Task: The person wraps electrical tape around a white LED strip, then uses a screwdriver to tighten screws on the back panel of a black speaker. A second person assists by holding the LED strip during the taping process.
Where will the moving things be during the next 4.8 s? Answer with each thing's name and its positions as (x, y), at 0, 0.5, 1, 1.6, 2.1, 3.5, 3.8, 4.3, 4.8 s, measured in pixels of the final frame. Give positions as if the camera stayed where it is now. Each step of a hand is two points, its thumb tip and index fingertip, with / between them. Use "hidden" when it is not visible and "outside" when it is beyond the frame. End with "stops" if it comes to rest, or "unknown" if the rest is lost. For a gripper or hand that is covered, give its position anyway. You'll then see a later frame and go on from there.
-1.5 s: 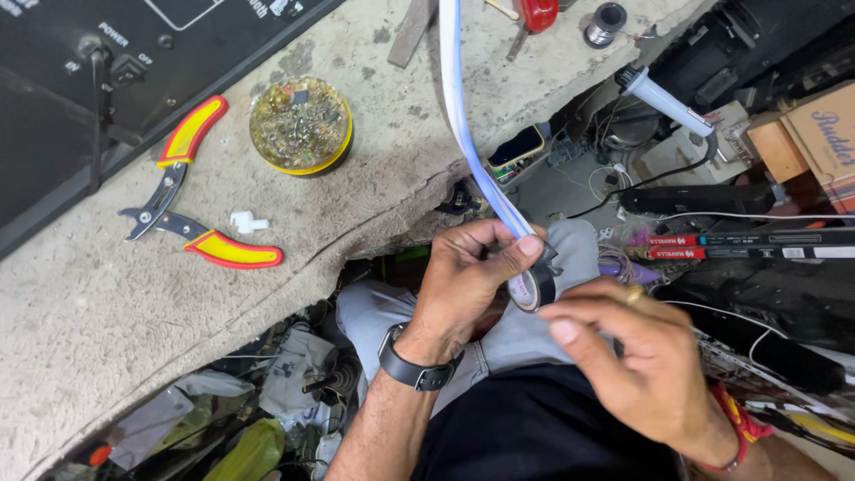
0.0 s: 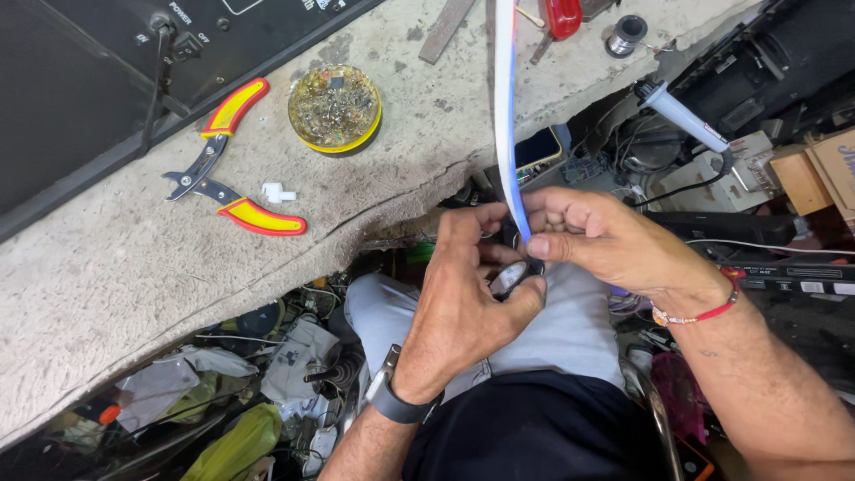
white LED strip: (505, 127) (512, 136) (497, 137) (481, 143) (477, 148) (497, 154) (516, 149) (492, 151) (503, 152)
black electrical tape roll: (514, 278) (473, 267) (490, 238) (505, 245) (516, 250) (544, 287) (550, 271) (524, 258) (535, 254)
left hand: (536, 281)/(508, 204) (498, 277)/(465, 199) (497, 266)/(469, 251) (499, 264)/(487, 245) (481, 257)/(473, 257) (516, 271)/(508, 256) (523, 265)/(516, 244) (499, 248)/(483, 239) (499, 252)/(488, 225)
right hand: (531, 243)/(505, 221) (527, 252)/(515, 250) (510, 267)/(516, 253) (498, 242)/(480, 245) (502, 280)/(478, 257) (505, 303)/(517, 270) (517, 288)/(512, 262) (497, 286)/(504, 216) (509, 277)/(513, 229)

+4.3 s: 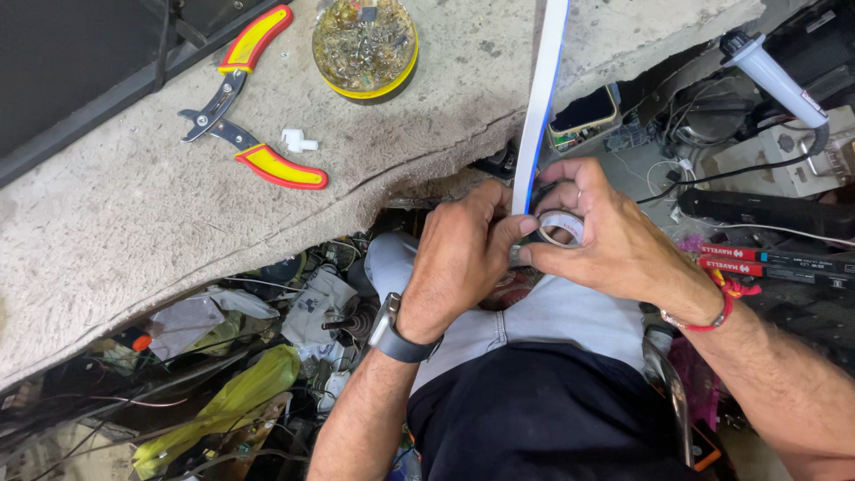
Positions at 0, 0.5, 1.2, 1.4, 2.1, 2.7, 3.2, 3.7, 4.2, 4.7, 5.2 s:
white LED strip: (540, 107) (553, 109) (553, 104) (599, 99) (629, 91) (610, 116) (606, 110) (631, 108) (638, 112) (632, 102) (646, 106)
black electrical tape roll: (560, 231) (573, 227) (593, 272) (616, 274) (665, 261) (642, 247) (623, 241) (637, 251) (654, 243) (669, 252) (662, 271)
left hand: (534, 218)/(517, 206) (533, 222)/(524, 192) (548, 226)/(537, 222) (580, 222)/(569, 218) (613, 252)/(628, 226) (613, 255)/(600, 229) (582, 244)/(566, 211) (593, 244)/(585, 236) (620, 240)/(586, 228) (608, 234)/(579, 222) (597, 257)/(597, 241)
right hand: (526, 258)/(543, 183) (541, 250)/(551, 198) (548, 279)/(585, 240) (564, 268)/(607, 241) (615, 271)/(653, 236) (617, 274)/(599, 218) (604, 270)/(598, 202) (613, 270)/(620, 204) (636, 253)/(657, 212) (627, 252)/(667, 226) (613, 281)/(647, 241)

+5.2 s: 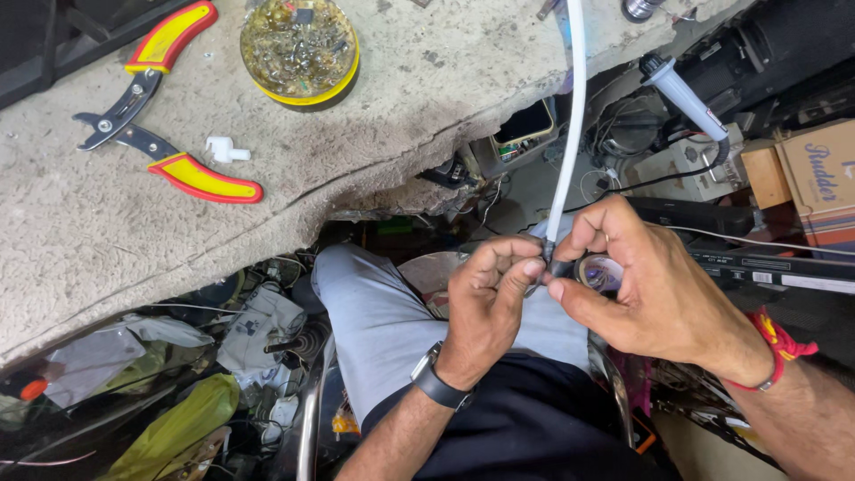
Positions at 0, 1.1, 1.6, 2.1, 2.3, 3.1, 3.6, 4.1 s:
white LED strip: (577, 120) (592, 109) (578, 101) (548, 118) (539, 118) (510, 118) (519, 110) (546, 119)
black electrical tape roll: (600, 274) (505, 257) (550, 261) (544, 274) (530, 250) (524, 248) (547, 248) (585, 255)
left hand: (541, 263)/(540, 248) (530, 282)/(517, 229) (509, 236)/(499, 205) (528, 250)/(525, 234) (513, 247)/(510, 230) (485, 230)/(479, 240) (496, 231)/(504, 245) (504, 241)/(519, 247)
right hand: (557, 286)/(585, 246) (553, 230)/(551, 232) (537, 230)/(549, 220) (528, 237)/(519, 203) (512, 270)/(500, 240) (492, 251)/(497, 245) (516, 255)/(513, 253) (549, 264)/(545, 253)

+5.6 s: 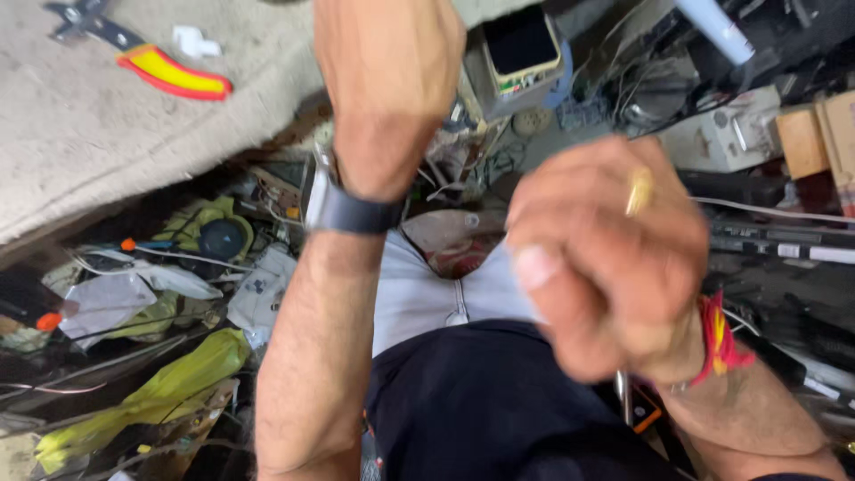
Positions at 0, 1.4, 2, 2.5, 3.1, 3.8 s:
left hand: outside (392, 76)/(351, 44) (407, 101)/(400, 107) (451, 144)/(468, 173) (489, 165)/(488, 164) (460, 156)/(492, 185)
right hand: (523, 212)/(513, 196) (436, 25)/(374, 15) (438, 110)/(394, 71) (480, 112)/(457, 110) (520, 125)/(512, 128) (523, 109)/(488, 147)

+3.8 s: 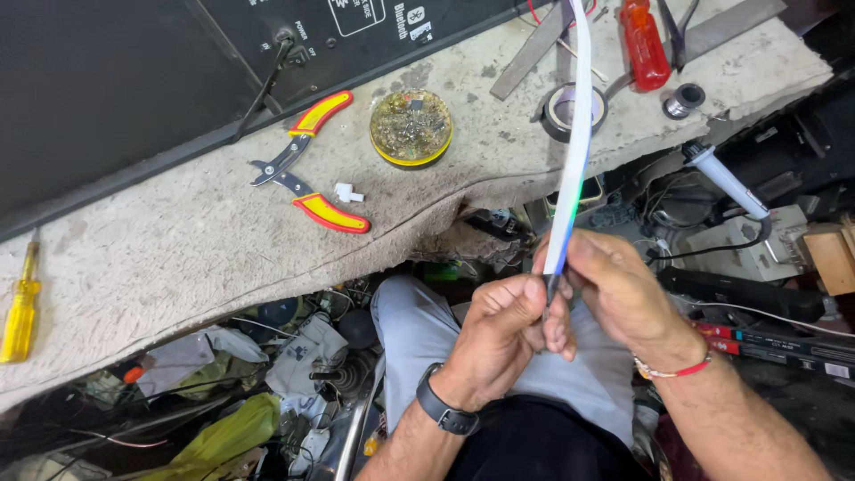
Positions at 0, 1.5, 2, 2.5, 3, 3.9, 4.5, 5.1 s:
white LED strip: (580, 140) (562, 116) (593, 137) (732, 90) outside (824, 29) (803, 32) (797, 29)
left hand: (529, 284)/(553, 309) (524, 288)/(501, 269) (581, 298)/(562, 292) (674, 221)/(657, 167) (753, 19)/(793, 0) outside outside outside
right hand: (579, 247)/(546, 271) (527, 241)/(516, 249) (593, 195)/(568, 198) (816, 109)/(720, 118) outside outside outside outside

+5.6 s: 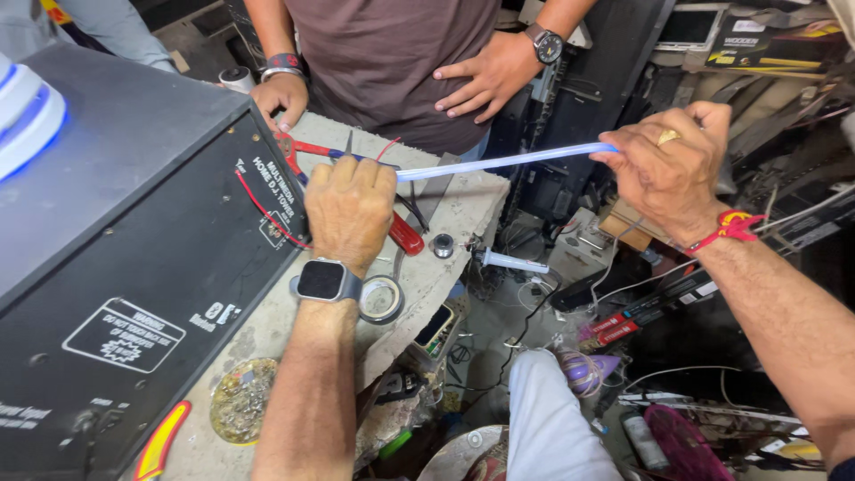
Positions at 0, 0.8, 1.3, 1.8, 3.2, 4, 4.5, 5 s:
white LED strip: (468, 167) (429, 124) hidden hidden (381, 141) stops
left hand: (384, 183)/(383, 182) (437, 265)/(422, 228) (344, 416)/(327, 400) (375, 417)/(300, 375) (370, 419)/(281, 355) (373, 408)/(289, 356) (376, 416)/(291, 358) (380, 415)/(293, 358)
right hand: (597, 150)/(611, 146) (439, 72)/(439, 68) unknown

